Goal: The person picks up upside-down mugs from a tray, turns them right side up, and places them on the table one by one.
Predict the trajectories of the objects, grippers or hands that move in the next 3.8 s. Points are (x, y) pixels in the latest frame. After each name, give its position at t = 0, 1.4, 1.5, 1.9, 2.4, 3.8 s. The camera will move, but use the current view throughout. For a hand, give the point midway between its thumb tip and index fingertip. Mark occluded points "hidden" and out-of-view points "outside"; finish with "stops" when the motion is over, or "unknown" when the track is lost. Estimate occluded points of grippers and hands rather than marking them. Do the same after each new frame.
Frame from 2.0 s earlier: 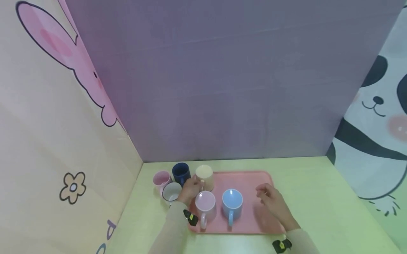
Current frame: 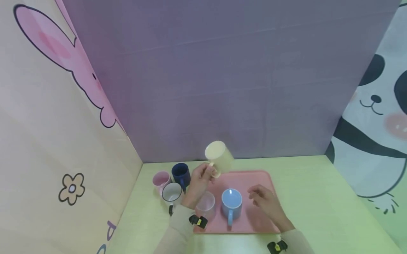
pale yellow mug: (219, 157) (234, 164) (235, 164) (234, 167) (233, 170) (272, 175)
left hand: (215, 169) (226, 178) (226, 178) (231, 183) (240, 187) (199, 196)
right hand: (251, 192) (240, 183) (241, 183) (243, 183) (243, 188) (281, 185)

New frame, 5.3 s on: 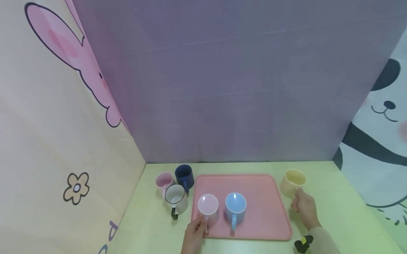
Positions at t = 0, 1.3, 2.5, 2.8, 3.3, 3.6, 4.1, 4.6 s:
large pale pink mug: (209, 208) (208, 207) (211, 190) (214, 185) (220, 177) (225, 173) (237, 169) (243, 171)
left hand: (209, 222) (209, 221) (207, 201) (210, 195) (215, 186) (219, 182) (229, 180) (236, 182)
right hand: (298, 195) (294, 190) (301, 188) (298, 188) (289, 189) (277, 191) (254, 193) (248, 188)

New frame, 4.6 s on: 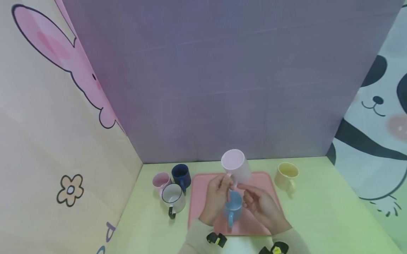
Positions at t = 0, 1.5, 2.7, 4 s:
large pale pink mug: (237, 167) (242, 170) (284, 180) (309, 189)
left hand: (233, 180) (238, 187) (234, 198) (230, 220)
right hand: (244, 185) (249, 186) (284, 190) (312, 193)

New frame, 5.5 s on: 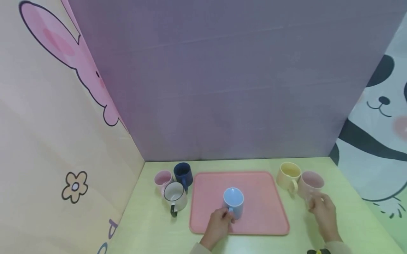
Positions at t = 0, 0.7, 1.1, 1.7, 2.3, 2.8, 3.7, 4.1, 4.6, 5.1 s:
light blue mug: (233, 202) (230, 195) (232, 187) (239, 182) (241, 181) (244, 181) (247, 182) (257, 183) (284, 186) (293, 196)
left hand: (234, 216) (228, 202) (230, 196) (237, 194) (237, 193) (237, 194) (245, 200) (245, 203) (236, 205) (225, 205)
right hand: (312, 194) (281, 196) (265, 199) (243, 204) (247, 202) (250, 203) (256, 198) (261, 196) (286, 199) (298, 206)

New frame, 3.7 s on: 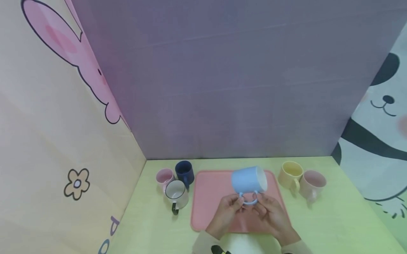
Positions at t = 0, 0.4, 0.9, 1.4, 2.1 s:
light blue mug: (249, 181) (259, 182) (286, 186) (295, 196) (301, 202)
left hand: (247, 199) (246, 202) (238, 204) (226, 203) (222, 205)
right hand: (258, 197) (263, 194) (288, 198) (300, 205) (304, 212)

